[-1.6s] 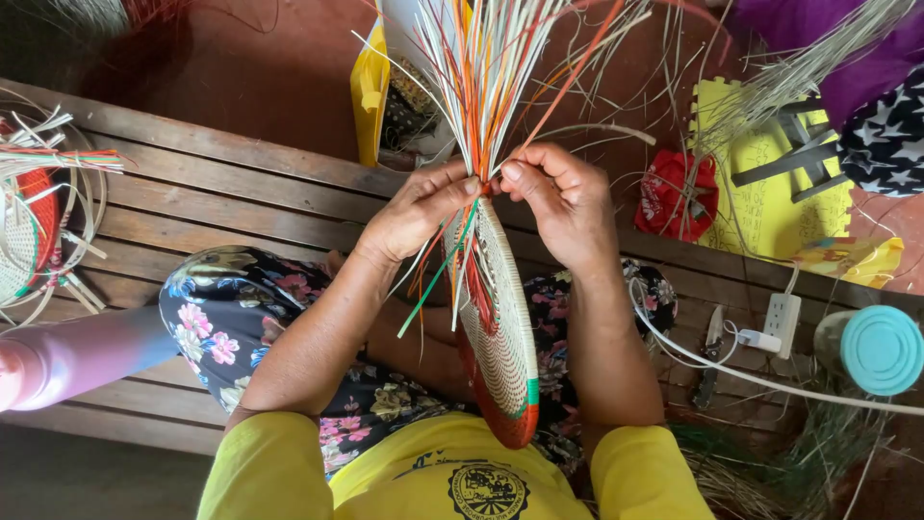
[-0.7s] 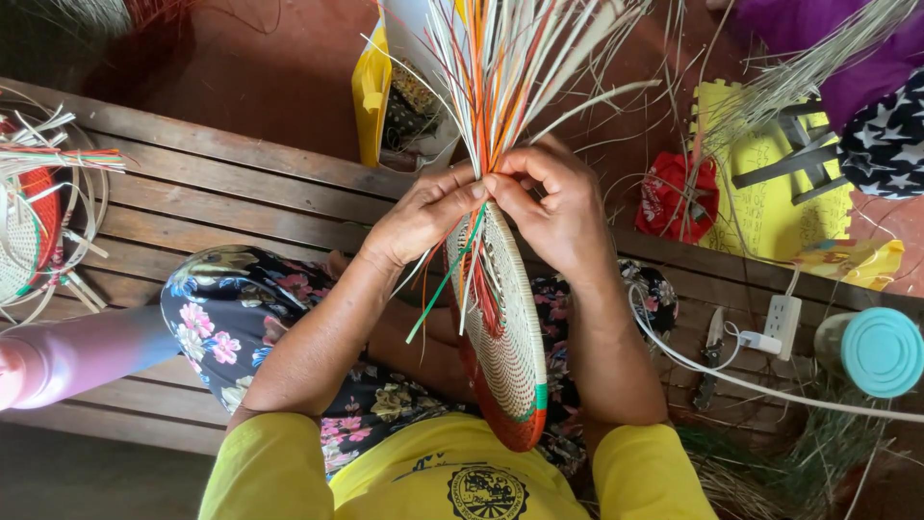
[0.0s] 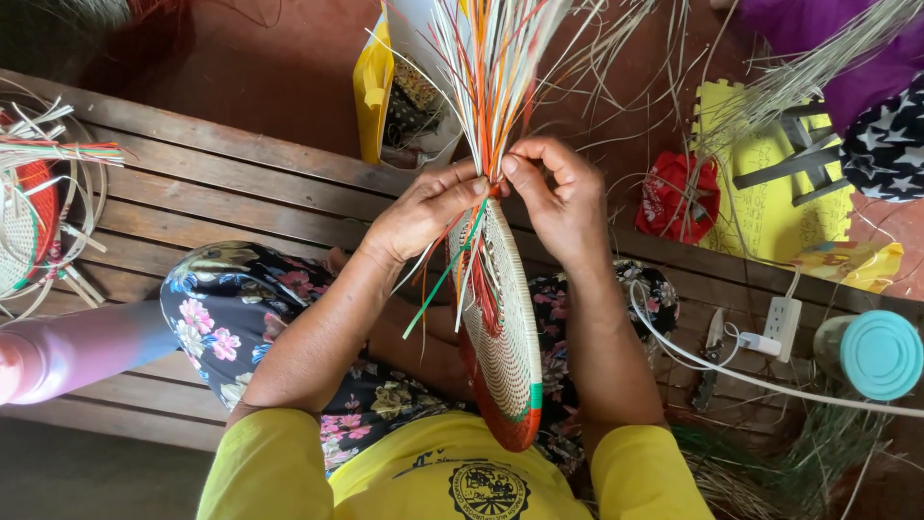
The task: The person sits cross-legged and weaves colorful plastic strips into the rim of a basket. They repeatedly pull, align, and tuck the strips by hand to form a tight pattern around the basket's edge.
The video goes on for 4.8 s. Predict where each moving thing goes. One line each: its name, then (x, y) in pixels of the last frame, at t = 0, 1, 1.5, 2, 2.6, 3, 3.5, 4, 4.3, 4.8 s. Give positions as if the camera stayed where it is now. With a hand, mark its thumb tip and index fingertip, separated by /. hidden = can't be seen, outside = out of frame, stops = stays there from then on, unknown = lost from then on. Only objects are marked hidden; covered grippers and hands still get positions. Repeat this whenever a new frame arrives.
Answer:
round woven cream and red fan-shaped basket piece with loose strips: (495, 306) (502, 305) (476, 306) (457, 322) (457, 323) stops
left hand: (486, 186)/(510, 172) (493, 184)/(518, 175) (475, 187)/(497, 169) (473, 204)/(499, 207) (481, 197)/(502, 176) (483, 200)/(499, 193) (484, 201)/(497, 200) stops
right hand: (506, 159)/(502, 163) (508, 170)/(507, 171) (508, 230)/(486, 224) (499, 265)/(484, 258) (484, 196)/(496, 192) (479, 278)/(483, 279) (473, 310)/(460, 315) (513, 180)/(503, 167) (507, 192)/(478, 159) (490, 227)/(485, 224)

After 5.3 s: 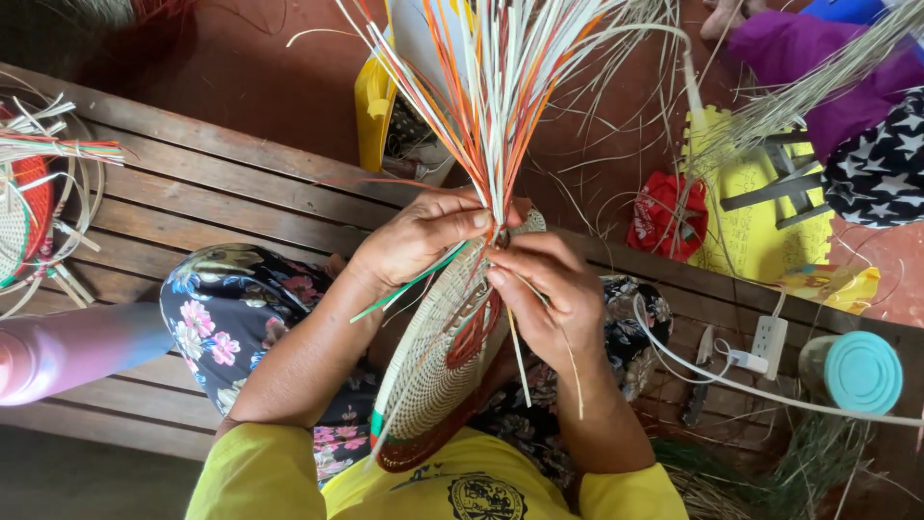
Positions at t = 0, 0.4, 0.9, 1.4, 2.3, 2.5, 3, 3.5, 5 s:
left hand: (499, 220)/(511, 228) (501, 229)/(520, 220) (498, 225)/(520, 210) (500, 223)/(523, 210) (501, 215)/(522, 207) (497, 212)/(516, 205) (503, 212)/(523, 205) (496, 201)/(512, 200) (501, 203)/(517, 200)
right hand: (493, 268)/(488, 251) (493, 252)/(510, 225) (514, 208)/(523, 203) (505, 199)/(513, 189) (511, 187)/(513, 187) (525, 189)/(504, 181) (514, 169)/(515, 171) (507, 173)/(516, 182) (502, 175)/(482, 168)

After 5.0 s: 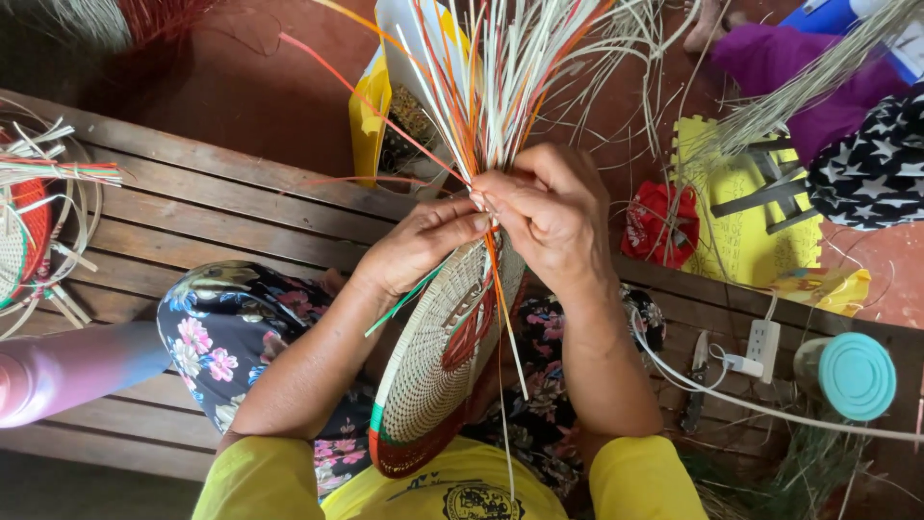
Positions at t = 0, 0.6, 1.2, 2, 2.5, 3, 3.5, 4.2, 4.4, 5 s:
round woven cream and red fan-shaped basket piece with loose strips: (453, 335) (449, 330) (446, 335) (436, 327) (429, 324) (439, 328) (442, 326) (442, 327) (442, 325) (432, 326)
left hand: (493, 214)/(508, 211) (489, 210)/(503, 207) (490, 211)/(503, 210) (470, 208)/(479, 202) (476, 240)/(477, 238) (481, 249)/(487, 242) (477, 250)/(487, 240) (480, 242)/(488, 237) (479, 241)/(486, 237) (471, 250)/(469, 246)
right hand: (492, 188)/(472, 181) (505, 203)/(495, 195) (489, 186)/(503, 199) (470, 211)/(450, 210) (459, 284)/(438, 291) (487, 212)/(492, 204) (500, 218)/(488, 213) (485, 224)/(489, 233) (477, 228)/(480, 227) (436, 316)/(427, 314)

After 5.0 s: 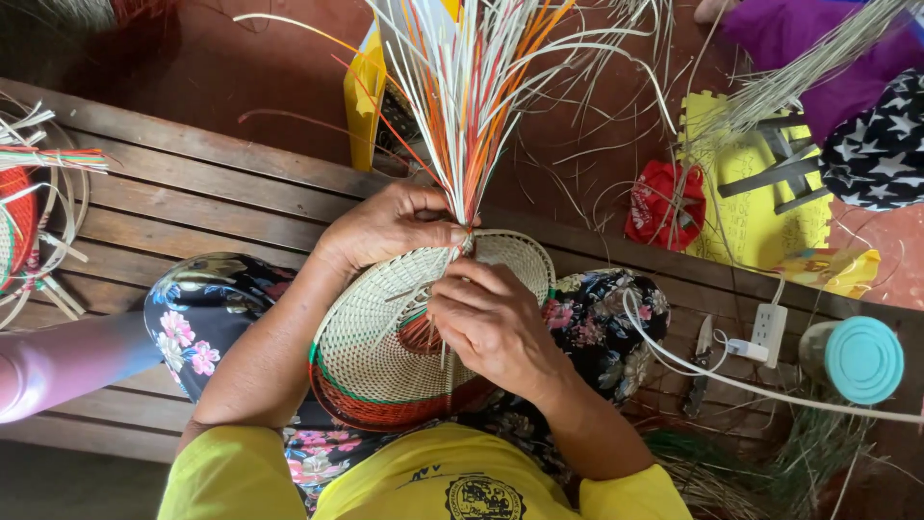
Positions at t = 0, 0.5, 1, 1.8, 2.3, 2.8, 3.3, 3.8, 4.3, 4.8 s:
left hand: (469, 240)/(467, 235) (479, 248)/(478, 238) (475, 246)/(480, 226) (469, 239)/(465, 243) (480, 240)/(485, 232) (470, 234)/(475, 233) (463, 230)/(471, 225) (467, 232)/(478, 216) (465, 240)/(472, 230) (470, 231)/(454, 237)
right hand: (433, 309)/(423, 307) (491, 220)/(480, 208) (457, 202)/(467, 203) (500, 188)/(486, 190) (472, 195)/(482, 198) (473, 189)/(475, 191) (484, 232)/(479, 231) (466, 214)/(469, 201) (483, 250)/(478, 247) (462, 339)/(451, 336)

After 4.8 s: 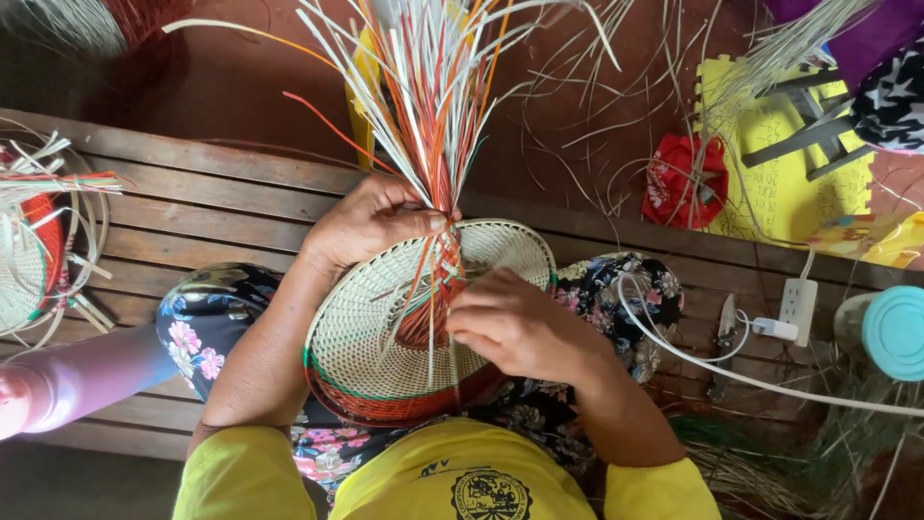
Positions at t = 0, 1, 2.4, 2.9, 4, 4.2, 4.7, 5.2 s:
round woven cream and red fan-shaped basket piece with loose strips: (432, 309) (473, 273) (475, 264) stops
left hand: (455, 225)/(441, 232) (454, 192)/(467, 181) (470, 175)/(480, 161) (475, 175)/(486, 157) (473, 171)/(480, 166) (471, 170)/(476, 166) (474, 172)/(483, 163) (481, 172)/(485, 170)
right hand: (456, 334)/(444, 331) (538, 228)/(513, 214) (477, 181)/(465, 166) (483, 161)/(476, 158) (481, 161)/(478, 163) (480, 163)/(472, 163) (480, 176)/(460, 171) (475, 165)/(455, 160)

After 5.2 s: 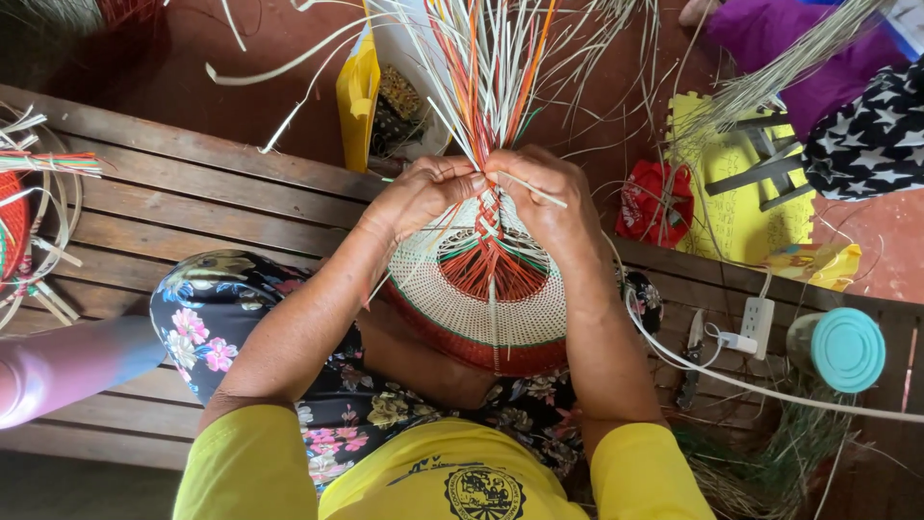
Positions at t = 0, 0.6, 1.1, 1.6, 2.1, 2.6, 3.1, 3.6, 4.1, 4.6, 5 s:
round woven cream and red fan-shaped basket piece with loose strips: (487, 267) (485, 266) (484, 269) (488, 269) (482, 265) (486, 264) (283, 93) (326, 129) (451, 249) (463, 269) (462, 261)
left hand: (496, 179)/(498, 177) (486, 171)/(488, 169) (489, 174)/(494, 171) (490, 182)/(496, 174) (490, 174)/(486, 186) (486, 168)/(480, 185) (94, 35)/(86, 2) (192, 75)/(200, 65) (408, 160)/(426, 149) (463, 183)/(477, 167) (470, 179)/(475, 180)
right hand: (495, 171)/(478, 165) (491, 170)/(481, 162) (498, 226)/(496, 226) (509, 174)/(498, 175) (496, 186)/(497, 187) (482, 179)/(489, 186) (805, 159)/(811, 137) (478, 140)/(488, 123) (543, 193)/(542, 178) (494, 189)/(466, 178) (458, 162)/(472, 156)

